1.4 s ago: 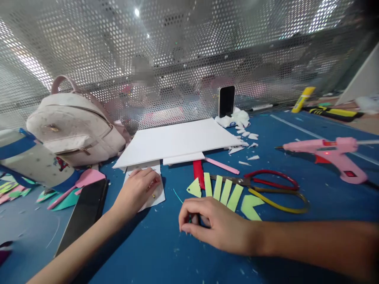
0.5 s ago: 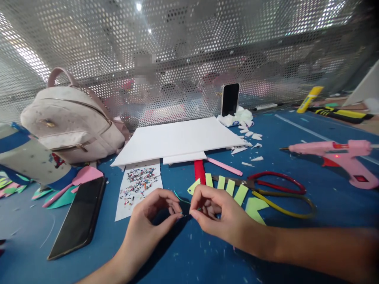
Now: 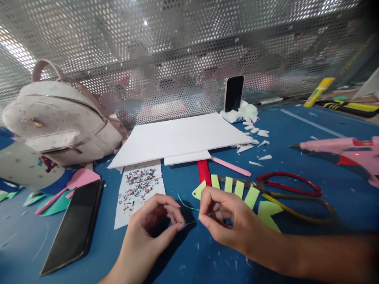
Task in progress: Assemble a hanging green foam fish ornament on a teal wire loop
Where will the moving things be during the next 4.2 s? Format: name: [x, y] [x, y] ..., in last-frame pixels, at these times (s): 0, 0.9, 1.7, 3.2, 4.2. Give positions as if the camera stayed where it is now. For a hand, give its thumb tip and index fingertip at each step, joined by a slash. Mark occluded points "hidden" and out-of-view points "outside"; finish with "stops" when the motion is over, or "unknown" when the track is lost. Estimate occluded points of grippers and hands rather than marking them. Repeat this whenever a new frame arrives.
thin teal wire: [191, 208] [191, 209] [188, 216] [190, 235] [188, 226]
large white foam board: [179, 136] [179, 136] [179, 136] [145, 107] [164, 87]
small white foam square: [187, 158] [187, 158] [187, 158] [164, 110] [157, 88]
left hand: [184, 219]/[180, 210] [183, 221]/[178, 210] [194, 241]/[189, 237] [195, 254]/[196, 255] [192, 243]/[192, 239]
right hand: [200, 218]/[208, 221] [199, 218]/[208, 220] [201, 247]/[197, 244] [174, 91]/[173, 91] [160, 60]/[159, 49]

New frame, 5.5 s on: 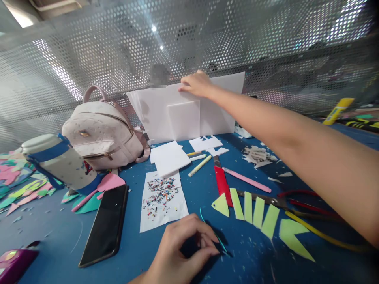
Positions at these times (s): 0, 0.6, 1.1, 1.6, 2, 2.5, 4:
thin teal wire: [214, 232] [214, 231] [215, 235] [215, 238] [215, 238] [217, 240] [219, 238]
large white foam board: [187, 103] [190, 113] stops
small white foam rectangle: [171, 159] [171, 159] [157, 178] [173, 137] [181, 115] [211, 122] [217, 123]
right hand: [179, 89]/[182, 89] [175, 108]/[167, 96] [176, 173]/[153, 176] unknown

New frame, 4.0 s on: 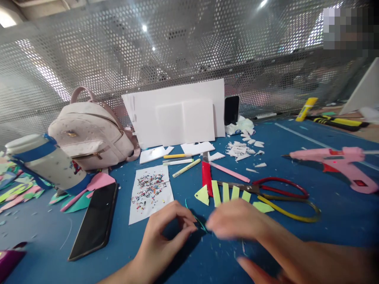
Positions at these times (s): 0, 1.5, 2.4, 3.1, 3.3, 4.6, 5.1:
thin teal wire: [197, 219] [195, 212] [195, 213] [194, 212] [194, 212] [199, 212] [198, 212]
right hand: [236, 265]/[216, 237] [203, 232]/[204, 233] [203, 235]/[204, 237] [203, 236]/[205, 239] [204, 238]/[205, 239] [204, 214]/[209, 218] [203, 217]/[208, 220]

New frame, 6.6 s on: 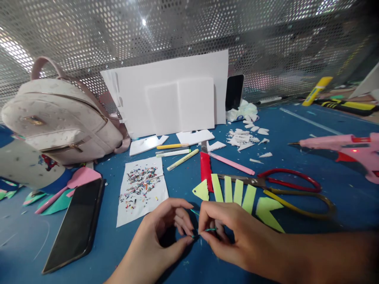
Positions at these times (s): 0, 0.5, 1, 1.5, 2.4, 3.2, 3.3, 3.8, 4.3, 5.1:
thin teal wire: [198, 215] [201, 235] [191, 208] [191, 208] [192, 217] [194, 189] [193, 192] [200, 188] [198, 176] [198, 175]
left hand: [195, 237]/[194, 210] [199, 241]/[199, 215] [181, 215]/[182, 201] [145, 186]/[150, 174] [182, 217]/[191, 227] [166, 171]/[167, 175] [168, 173]/[169, 178] [181, 190]/[182, 194] stops
right hand: [206, 236]/[205, 235] [203, 245]/[200, 245] [202, 232]/[202, 235] [200, 234]/[201, 236] [204, 214]/[193, 213] [209, 189]/[203, 188] [211, 182]/[208, 178] [222, 174]/[205, 167] [234, 154]/[218, 155] [224, 152]/[212, 158]

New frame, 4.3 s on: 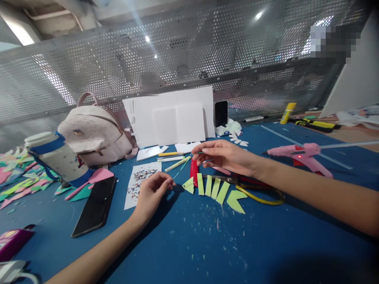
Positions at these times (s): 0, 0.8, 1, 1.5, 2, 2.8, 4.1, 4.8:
thin teal wire: [182, 167] [183, 168] [183, 167] [183, 166] [187, 161] [177, 172] [192, 198] [196, 206]
left hand: [172, 178]/[173, 183] [171, 177]/[172, 183] [170, 177]/[171, 183] [170, 176]/[170, 181] [171, 176]/[171, 182] [152, 165]/[152, 165] [183, 185]/[180, 194] [188, 193]/[185, 190]
right hand: [200, 151]/[193, 153] [198, 152]/[193, 157] [199, 151]/[194, 155] [203, 145]/[194, 151] [204, 145]/[204, 147] [199, 171]/[196, 175] [194, 171]/[193, 172] [192, 188]/[190, 188]

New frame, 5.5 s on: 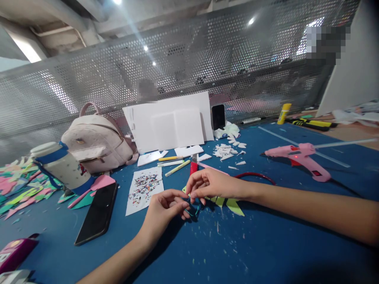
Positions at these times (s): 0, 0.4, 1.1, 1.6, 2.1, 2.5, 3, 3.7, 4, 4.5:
left hand: [190, 202]/[189, 199] [193, 203]/[191, 206] [188, 199]/[187, 202] [187, 201]/[187, 204] [191, 224]/[193, 231] [153, 193]/[163, 191] [149, 185]/[153, 186] [150, 183]/[152, 186] [152, 182]/[153, 183] [182, 215]/[184, 219]
right hand: [191, 199]/[188, 196] [193, 198]/[189, 200] [192, 194]/[193, 195] [189, 205]/[185, 206] [189, 215]/[188, 216] [192, 227]/[190, 229] [193, 227]/[190, 229] [194, 227]/[191, 230] [194, 226]/[191, 229] [192, 223]/[190, 225]

